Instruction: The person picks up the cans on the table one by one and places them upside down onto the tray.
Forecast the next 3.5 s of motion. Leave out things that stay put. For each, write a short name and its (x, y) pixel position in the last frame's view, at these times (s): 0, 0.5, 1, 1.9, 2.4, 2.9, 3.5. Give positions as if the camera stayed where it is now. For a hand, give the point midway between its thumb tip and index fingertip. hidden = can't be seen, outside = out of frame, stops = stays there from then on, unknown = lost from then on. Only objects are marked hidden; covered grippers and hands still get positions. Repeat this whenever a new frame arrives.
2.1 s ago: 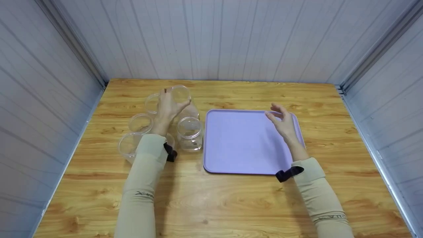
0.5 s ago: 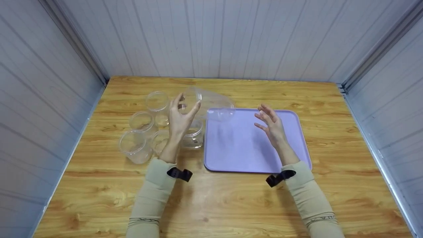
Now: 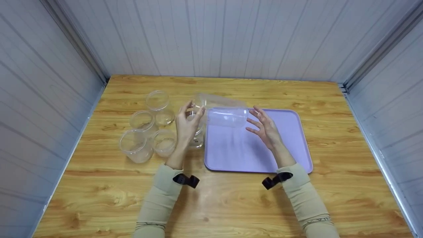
tall clear cylindrical jar: (220, 111) (231, 116) (234, 118) (241, 115) (249, 111) (261, 108) (271, 109)
left hand: (196, 103) (203, 108) (206, 111) (202, 110) (202, 109) (203, 108) (202, 116)
right hand: (255, 109) (254, 110) (254, 111) (262, 106) (267, 99) (270, 93) (277, 91)

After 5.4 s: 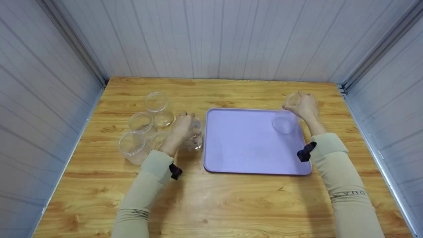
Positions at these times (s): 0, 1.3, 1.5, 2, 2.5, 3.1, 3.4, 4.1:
clear square jar: (191, 134) (197, 129) (198, 129) (198, 127) (201, 124) (206, 119) (210, 117) (218, 117)
left hand: (196, 124) (196, 117) (196, 116) (196, 114) (196, 112) (195, 110) (196, 109) (200, 113)
right hand: (290, 97) (291, 97) (291, 96) (291, 95) (291, 90) (284, 91) (279, 93) (263, 107)

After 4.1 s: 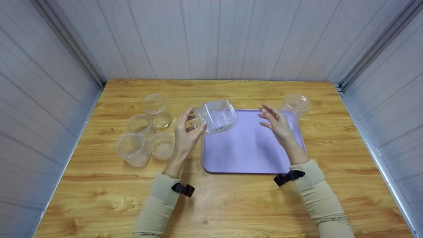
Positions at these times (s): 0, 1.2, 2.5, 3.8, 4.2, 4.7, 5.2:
clear square jar: (216, 117) (233, 129) (236, 129) (248, 119) (253, 117) (258, 117) (257, 116)
left hand: (198, 114) (212, 127) (211, 126) (197, 129) (192, 132) (182, 135) (173, 135)
right hand: (261, 106) (247, 122) (249, 123) (256, 109) (257, 106) stops

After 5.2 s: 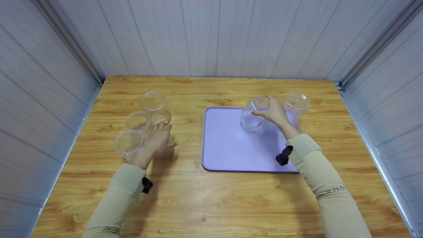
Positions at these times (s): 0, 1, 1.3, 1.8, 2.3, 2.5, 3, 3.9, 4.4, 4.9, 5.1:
short clear round jar: (161, 143) (161, 143) (162, 143) (163, 143) (165, 138) (166, 136) (172, 132) (189, 127) (200, 124) (209, 124) (213, 126)
left hand: (171, 133) (167, 135) (166, 135) (167, 134) (169, 131) (170, 128) (174, 125) (186, 119) (192, 117) (200, 118) (204, 121)
right hand: (257, 103) (253, 101) (251, 101) (250, 102) (250, 101) (250, 99) (248, 94) (245, 100) (240, 105) (235, 110) (232, 112)

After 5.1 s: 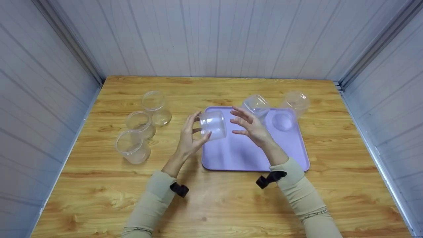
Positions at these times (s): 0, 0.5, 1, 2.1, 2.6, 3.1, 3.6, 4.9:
short clear round jar: (213, 126) (218, 128) (222, 130) (221, 125) (222, 123) (222, 122) (222, 121) (219, 116)
left hand: (204, 120) (210, 125) (212, 126) (197, 112) (191, 107) (183, 105) (175, 99) (157, 95)
right hand: (232, 112) (226, 118) (224, 122) (221, 119) (219, 116) (217, 115) (215, 113) (210, 109)

